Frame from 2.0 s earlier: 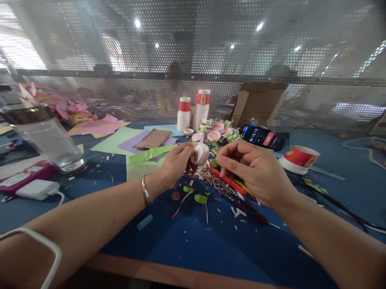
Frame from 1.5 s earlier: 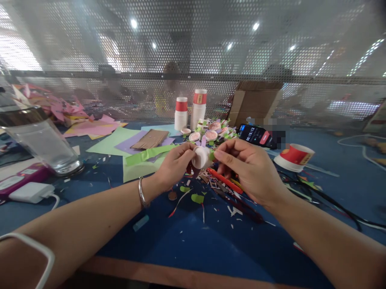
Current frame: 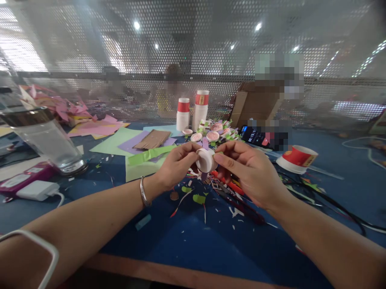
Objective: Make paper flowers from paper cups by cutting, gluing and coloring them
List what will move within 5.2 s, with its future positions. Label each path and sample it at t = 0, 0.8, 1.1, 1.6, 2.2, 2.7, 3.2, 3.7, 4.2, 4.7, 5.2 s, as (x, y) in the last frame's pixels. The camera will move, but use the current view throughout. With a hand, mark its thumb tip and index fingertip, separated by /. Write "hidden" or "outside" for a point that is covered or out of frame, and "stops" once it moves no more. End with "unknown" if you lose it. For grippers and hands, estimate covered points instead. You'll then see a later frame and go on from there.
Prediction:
white paper cup base with paper petals: (206, 161) (196, 149) (196, 148) (194, 149) (203, 159) stops
small green paper petal: (200, 198) (200, 198) (197, 198) (204, 181) (213, 157) (213, 154) stops
left hand: (201, 156)/(203, 156) (189, 146)/(191, 150) (189, 147)/(191, 152) (192, 152)/(193, 151) (203, 165)/(207, 163) (208, 165)/(211, 162) (208, 166)/(210, 163) (208, 165)/(211, 162) stops
right hand: (212, 155)/(215, 155) (198, 199)/(191, 197) (199, 197)/(196, 201) (204, 182)/(208, 181) (215, 154)/(219, 155) stops

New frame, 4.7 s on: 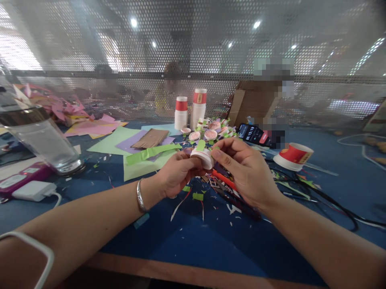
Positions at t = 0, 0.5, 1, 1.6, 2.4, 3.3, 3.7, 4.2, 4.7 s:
white paper cup base with paper petals: (203, 158) (203, 159) (202, 157) (201, 161) (200, 164) (203, 157) (207, 164) (208, 171) (217, 160)
small green paper petal: (210, 149) (211, 150) (212, 150) (206, 156) hidden hidden hidden hidden hidden
left hand: (205, 163)/(209, 162) (206, 165)/(210, 163) (207, 162)/(209, 161) (208, 167)/(201, 159) (199, 167)/(197, 163) (196, 152)/(205, 151) (205, 159)/(206, 150) (211, 162)/(203, 144) (212, 168)/(209, 147)
right hand: (212, 151)/(215, 153) (213, 150)/(214, 152) (215, 147)/(215, 151) (215, 148)/(214, 153) (206, 158)/(205, 158) (220, 141)/(215, 152) (217, 148)/(214, 162) (209, 162)/(210, 170) (215, 152)/(213, 161)

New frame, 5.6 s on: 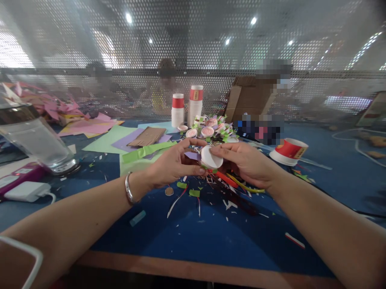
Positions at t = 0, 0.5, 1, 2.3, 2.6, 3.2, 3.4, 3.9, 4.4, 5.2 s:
white paper cup base with paper petals: (211, 157) (212, 158) (211, 158) (190, 146) (187, 143) (186, 138) (185, 137) (190, 144) (192, 148) (193, 149)
blue hot glue gun: hidden hidden hidden (236, 166) (236, 166) (239, 165) (241, 159) (259, 127) (263, 117) (257, 119)
left hand: (209, 172)/(206, 147) (209, 171)/(208, 147) (209, 171)/(208, 147) (189, 144)/(191, 145) (186, 142)/(186, 143) (184, 138)/(186, 137) (185, 139)/(185, 136) (188, 148)/(183, 141) (194, 155)/(188, 147) (196, 155)/(190, 148)
right hand: (209, 149)/(208, 158) (209, 150)/(210, 160) (208, 150)/(208, 160) (211, 150)/(217, 158) (220, 152)/(226, 157) (235, 170)/(245, 172) (236, 164)/(246, 165) (253, 143)/(265, 145) (254, 134)/(272, 143) (249, 140)/(250, 142)

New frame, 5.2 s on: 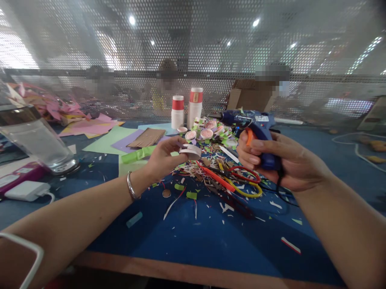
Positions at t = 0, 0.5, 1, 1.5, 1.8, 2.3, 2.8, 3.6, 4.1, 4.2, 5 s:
white paper cup base with paper petals: (191, 152) (187, 148) (188, 151) (189, 152) (189, 152) (189, 152) (187, 148) (187, 146) (187, 146) (187, 146) (184, 145)
blue hot glue gun: (252, 124) (247, 136) (245, 140) (244, 143) (244, 144) (244, 143) (246, 141) (246, 142) (246, 142) (246, 142) (236, 147)
left hand: (193, 157)/(188, 150) (191, 151)/(184, 147) (192, 154)/(188, 149) (191, 156)/(188, 151) (190, 156)/(188, 151) (190, 156)/(187, 151) (189, 150)/(184, 148) (187, 149)/(184, 145) (187, 149)/(185, 146) (187, 149)/(184, 146) (179, 143)/(184, 143)
right hand: (245, 144)/(247, 146) (234, 158)/(249, 164) unknown

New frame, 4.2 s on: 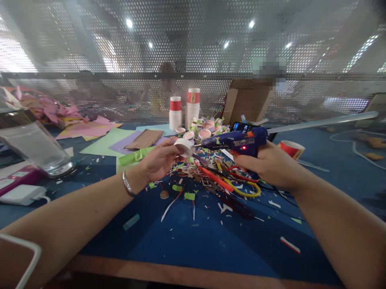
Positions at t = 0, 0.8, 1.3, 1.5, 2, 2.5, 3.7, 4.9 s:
white paper cup base with paper petals: (184, 147) (180, 146) (181, 145) (180, 146) (181, 149) (185, 150) (197, 160) (184, 145)
blue hot glue gun: (242, 141) (234, 146) (227, 166) (225, 163) stops
small green paper petal: (189, 196) (189, 196) (189, 196) (189, 196) (188, 196) (197, 177) (206, 156) (189, 137)
left hand: (184, 150)/(181, 147) (176, 143)/(181, 144) (177, 141)/(186, 138) (177, 142)/(184, 142) (179, 144)/(180, 148) (180, 144)/(183, 147) (202, 167)/(195, 159) (190, 151)/(187, 146)
right hand: (231, 156)/(233, 158) (223, 159)/(240, 167) (222, 165)/(246, 174) (222, 163)/(234, 167) (188, 197)/(183, 194) (198, 177)/(198, 177) (208, 157)/(211, 155) (215, 143)/(210, 151)

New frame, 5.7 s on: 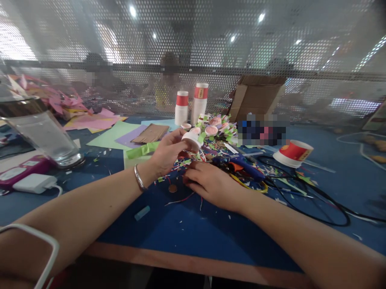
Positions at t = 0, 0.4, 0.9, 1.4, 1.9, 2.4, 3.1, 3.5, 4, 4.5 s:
white paper cup base with paper petals: (192, 140) (197, 151) (206, 158) (208, 159) (205, 158) (206, 157) (206, 154) (209, 157) stops
small green paper petal: (185, 180) (209, 158) (216, 156) hidden hidden hidden (216, 144) (218, 145) (221, 145) (223, 145)
left hand: (195, 144)/(190, 142) (200, 153)/(198, 149) (197, 161)/(206, 154) (199, 163)/(207, 158) (202, 163)/(201, 161) (199, 164)/(198, 161) (207, 162)/(200, 156) (208, 164)/(199, 162) (218, 166)/(202, 164) (217, 165)/(199, 160)
right hand: (187, 183)/(185, 185) (210, 160)/(212, 162) (214, 151)/(216, 152) (216, 153)/(216, 154) (214, 152)/(214, 149) (216, 150)/(216, 143) (218, 145)/(215, 146) (218, 147)/(217, 151) (219, 145)/(221, 154) (216, 152)/(219, 154)

